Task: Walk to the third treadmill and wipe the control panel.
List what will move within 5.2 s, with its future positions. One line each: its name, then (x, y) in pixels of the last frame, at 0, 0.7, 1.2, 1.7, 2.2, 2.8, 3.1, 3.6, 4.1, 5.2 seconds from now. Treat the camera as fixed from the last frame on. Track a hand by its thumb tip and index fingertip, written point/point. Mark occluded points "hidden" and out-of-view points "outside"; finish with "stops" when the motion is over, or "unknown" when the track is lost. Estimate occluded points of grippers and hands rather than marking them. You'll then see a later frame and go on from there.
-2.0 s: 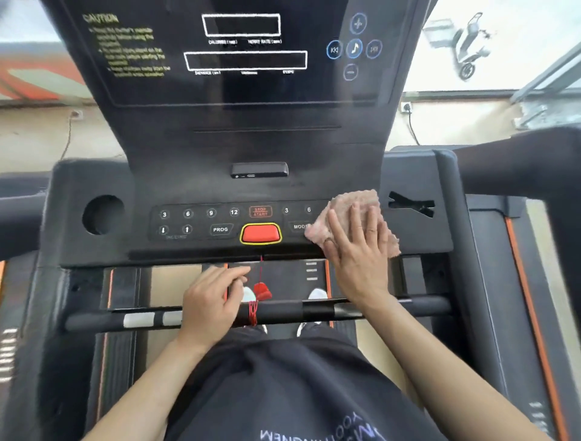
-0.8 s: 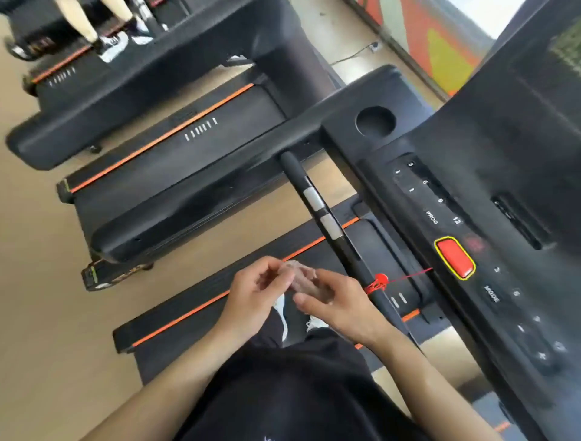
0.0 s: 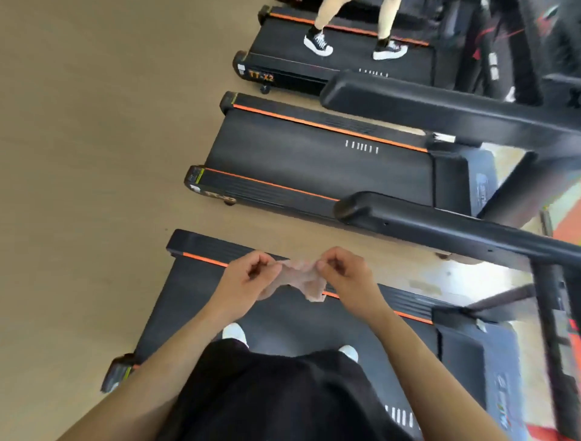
pink cleaning rag: (299, 277) (241, 144) (264, 76) (335, 11) (429, 2) outside outside outside outside outside
left hand: (276, 266)/(276, 275) (232, 147)/(228, 150) (256, 57)/(257, 60) outside/(329, 0) outside outside outside outside outside outside
right hand: (321, 267)/(319, 272) (256, 134)/(253, 137) (295, 71)/(293, 68) (348, 22)/(347, 20) (428, 25)/(432, 15) (572, 15)/(579, 7) outside outside outside outside

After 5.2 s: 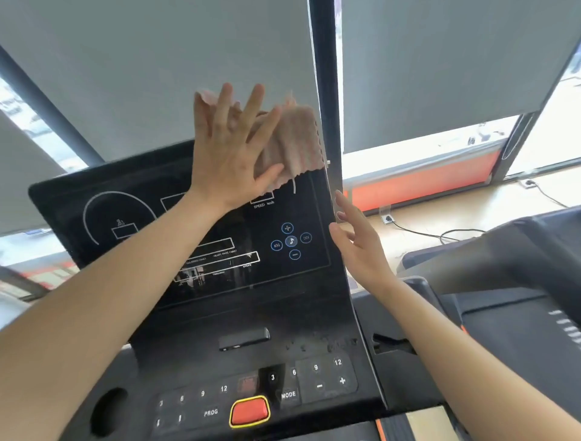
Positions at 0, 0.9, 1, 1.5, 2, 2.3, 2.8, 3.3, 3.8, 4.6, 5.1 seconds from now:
pink cleaning rag: (271, 138) (266, 271) (264, 271) (248, 265) (220, 240) (170, 187) (216, 284) (144, 255) (104, 243) (188, 321) (273, 303)
left hand: (284, 159)/(273, 100) (287, 288)/(285, 257) (281, 290)/(274, 256) (282, 282)/(241, 244) (257, 233)/(194, 216) (215, 176)/(142, 161) (243, 278)/(189, 275) (170, 236)/(107, 246) (128, 231)/(70, 231) (207, 314)/(180, 304) (297, 304)/(267, 288)
right hand: (335, 224)/(336, 191) (296, 232)/(308, 193) (277, 221)/(279, 183) (233, 172)/(219, 128) (231, 169)/(218, 128) (231, 169)/(218, 129) (210, 177)/(199, 138) (165, 183)/(151, 143) (165, 183)/(153, 144) (285, 247)/(274, 219) (342, 263)/(335, 228)

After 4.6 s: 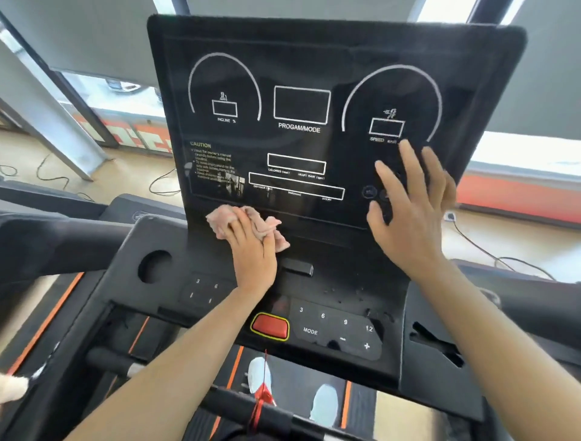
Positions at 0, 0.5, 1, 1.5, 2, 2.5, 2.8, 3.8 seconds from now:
pink cleaning rag: (247, 225) (334, 248) (392, 276) (393, 303) (388, 294) (333, 275) (311, 275) (220, 257)
left hand: (267, 228)/(244, 207) (358, 260)/(334, 231) (416, 305)/(409, 269) (384, 328)/(393, 300) (298, 311)/(292, 290) (294, 321)/(292, 294) (264, 314)/(270, 296) (192, 307)/(180, 279)
right hand: (380, 199)/(385, 163) (427, 243)/(449, 204) (438, 313)/(446, 282) (402, 334)/(404, 310) (393, 327)/(379, 303) (332, 292)/(333, 275) (314, 294)/(315, 270) (221, 279)/(217, 251)

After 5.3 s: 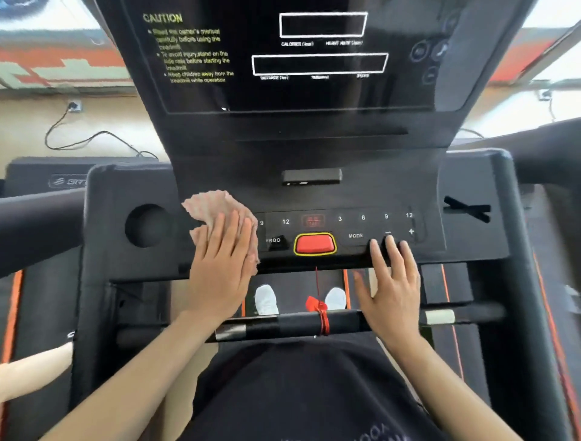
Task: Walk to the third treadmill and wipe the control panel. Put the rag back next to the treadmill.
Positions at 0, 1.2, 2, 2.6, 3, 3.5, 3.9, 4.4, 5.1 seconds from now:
pink cleaning rag: (221, 221) (439, 219) (315, 235) (365, 425) outside outside outside outside outside
left hand: (247, 251)/(243, 220) (403, 254)/(419, 244) (278, 337)/(275, 315) (306, 378)/(315, 355) outside outside outside outside outside
right hand: (361, 270)/(378, 243) (416, 259)/(447, 226) (318, 258)/(301, 242) (382, 412)/(378, 386) outside outside outside outside outside

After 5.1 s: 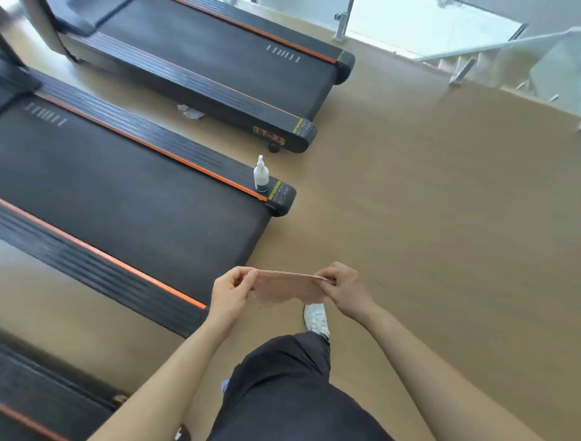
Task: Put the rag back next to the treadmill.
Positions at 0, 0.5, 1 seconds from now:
pink cleaning rag: (287, 286) (300, 166) (242, 123)
left hand: (254, 272)/(260, 274) (265, 166)/(269, 168) (230, 134)/(231, 138)
right hand: (318, 280)/(314, 283) (319, 161)/(317, 162) (268, 123)/(267, 126)

